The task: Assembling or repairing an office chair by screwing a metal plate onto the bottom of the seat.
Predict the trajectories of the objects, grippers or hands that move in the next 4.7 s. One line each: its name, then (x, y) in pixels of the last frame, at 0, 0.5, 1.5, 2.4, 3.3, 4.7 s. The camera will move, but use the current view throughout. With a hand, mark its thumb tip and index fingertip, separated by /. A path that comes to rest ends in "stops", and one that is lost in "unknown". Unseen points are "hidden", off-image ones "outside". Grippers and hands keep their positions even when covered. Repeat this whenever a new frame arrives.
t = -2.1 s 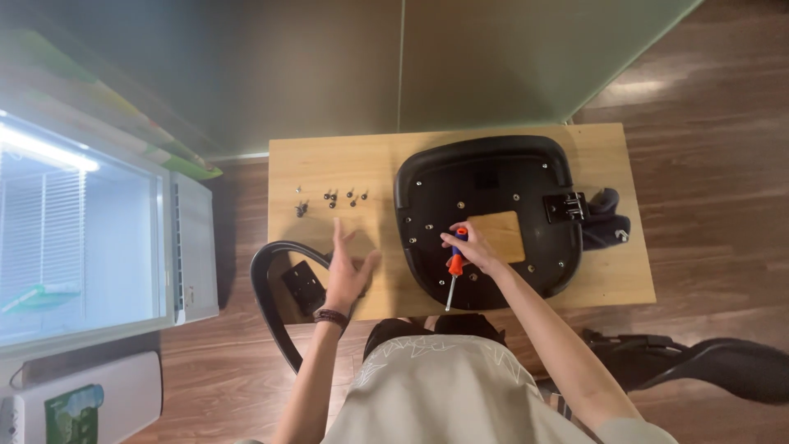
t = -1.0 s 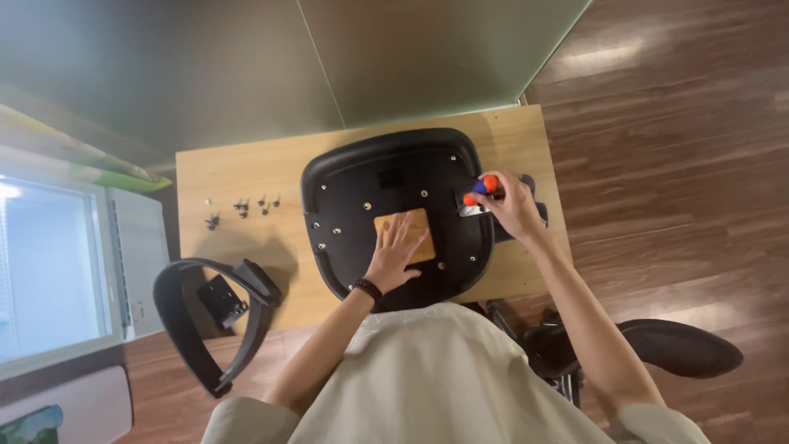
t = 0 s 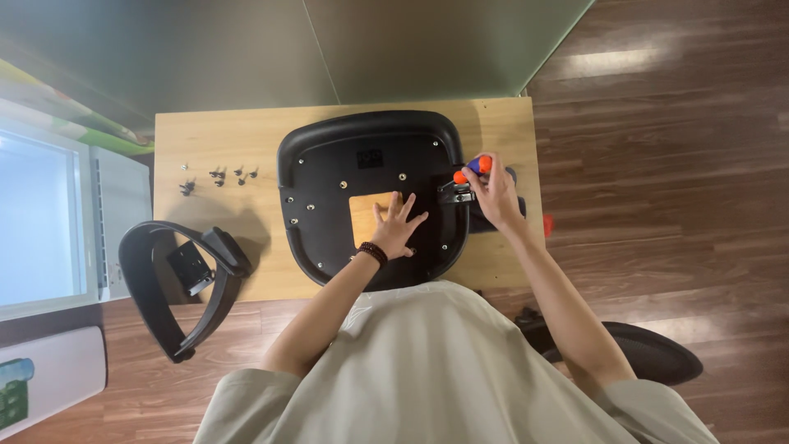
orange and blue screwdriver: (469, 171) (470, 174) (459, 177) (452, 179) (458, 178) (463, 182)
right hand: (464, 170)/(476, 160) (464, 172)/(478, 161) (449, 173)/(474, 164) (461, 182)/(449, 169) (454, 165)/(467, 153) (460, 172)/(486, 156)

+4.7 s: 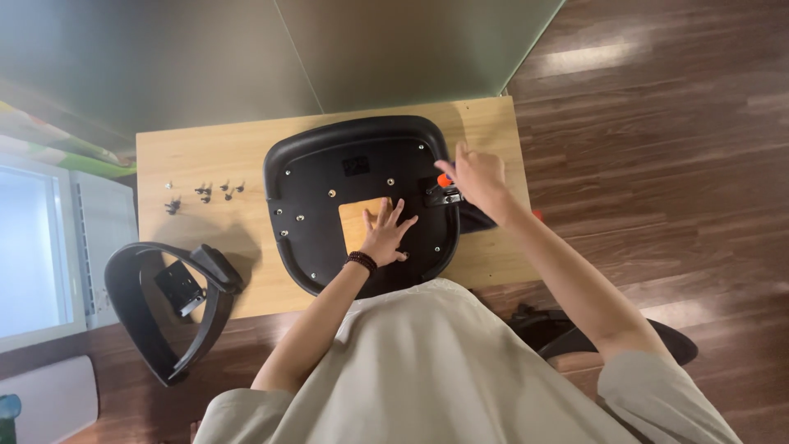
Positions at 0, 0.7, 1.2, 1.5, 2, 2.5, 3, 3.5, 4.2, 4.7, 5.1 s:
right hand: (442, 170)/(466, 153) (432, 167)/(448, 162) (438, 162)/(461, 142) (444, 175)/(446, 157) (440, 172)/(442, 162) (444, 170)/(445, 155) (438, 175)/(445, 157) (448, 173)/(438, 150) (445, 175)/(435, 154) (439, 175)/(434, 169) (439, 188)/(428, 180)

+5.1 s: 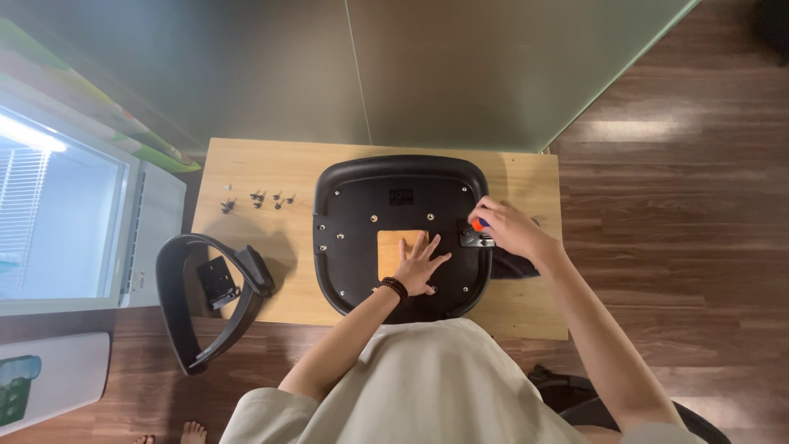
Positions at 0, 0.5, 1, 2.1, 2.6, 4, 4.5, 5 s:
right hand: (482, 231)/(472, 222) (475, 230)/(467, 212) (479, 230)/(468, 200) (480, 220)/(499, 203) (473, 213)/(480, 202) (481, 209)/(490, 209) (478, 204)/(482, 187) (486, 224)/(479, 209)

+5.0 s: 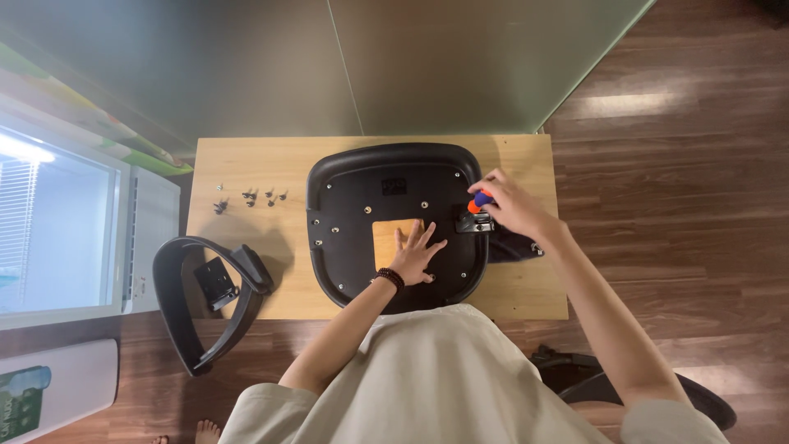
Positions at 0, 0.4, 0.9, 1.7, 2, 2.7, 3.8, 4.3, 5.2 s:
orange and blue screwdriver: (478, 202) (478, 202) (480, 204) (473, 194) (428, 206) (402, 203) (414, 197) stops
single black screw: hidden hidden hidden hidden (272, 216) (289, 194) (278, 186) stops
left hand: (430, 283)/(445, 242) (430, 282)/(444, 241) (462, 229)/(462, 209) (315, 216)/(317, 210) (284, 214)/(281, 214) (308, 207)/(302, 203) (281, 198)/(282, 195) (271, 197)/(276, 198) (273, 196)/(265, 182)
right hand: (480, 207)/(471, 193) (481, 203)/(473, 190) (482, 206)/(477, 193) (479, 187)/(481, 168) (438, 200)/(438, 183) (409, 198)/(413, 183) (421, 191)/(426, 177) stops

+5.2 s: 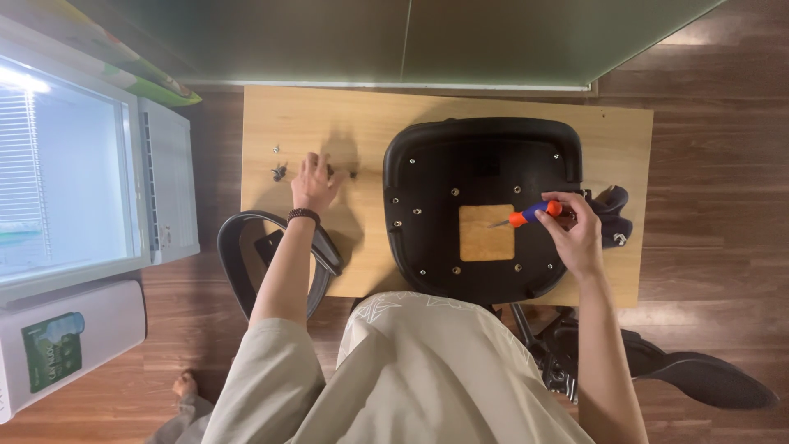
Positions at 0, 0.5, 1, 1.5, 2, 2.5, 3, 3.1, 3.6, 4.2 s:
orange and blue screwdriver: (528, 215) (526, 217) (523, 212) (522, 209) (519, 210) (527, 220) (527, 217) (529, 217) (530, 217) (631, 215)
bunch of black screws: hidden (315, 165) (310, 159) (304, 155) (295, 168) stops
bunch of black screws: (329, 171) (329, 172) (329, 172) (329, 172) (335, 173) hidden hidden hidden (320, 185) (320, 185)
left hand: (334, 173)/(326, 156) (315, 178)/(316, 155) (314, 162)/(314, 160) (308, 158)/(300, 142) (341, 185)/(340, 170) (341, 172)/(340, 150) (354, 157)/(351, 157) (347, 147)/(343, 147) (336, 133)/(333, 128) (491, 247)/(498, 227)
right hand: (538, 212)/(545, 195) (536, 213)/(543, 196) (533, 212)/(540, 195) (532, 209)/(540, 193) (531, 211)/(539, 193) (537, 220)/(547, 203) (537, 217)/(546, 200) (538, 218)/(547, 201) (540, 218)/(548, 202) (643, 220)/(659, 204)

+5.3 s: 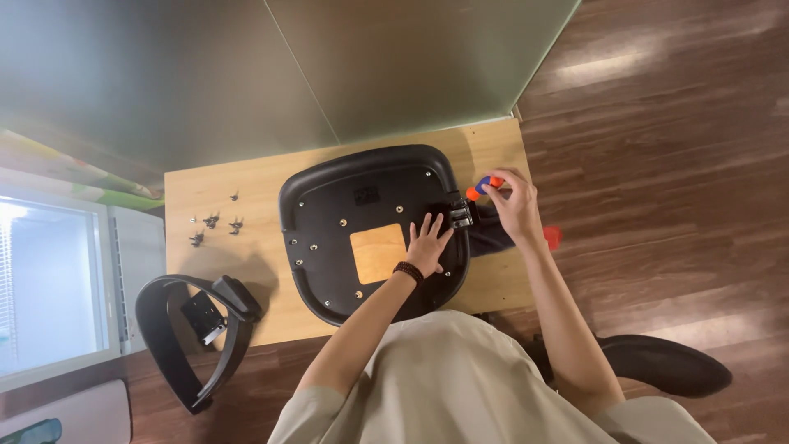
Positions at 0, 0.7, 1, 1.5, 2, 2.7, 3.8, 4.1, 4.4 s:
right hand: (484, 185)/(486, 170) (487, 182)/(491, 171) (495, 180)/(504, 171) (488, 181)/(492, 170) (472, 187)/(480, 175) (479, 180)/(490, 163) (483, 185)/(481, 175) (490, 190)/(475, 171) (474, 190)/(458, 176)

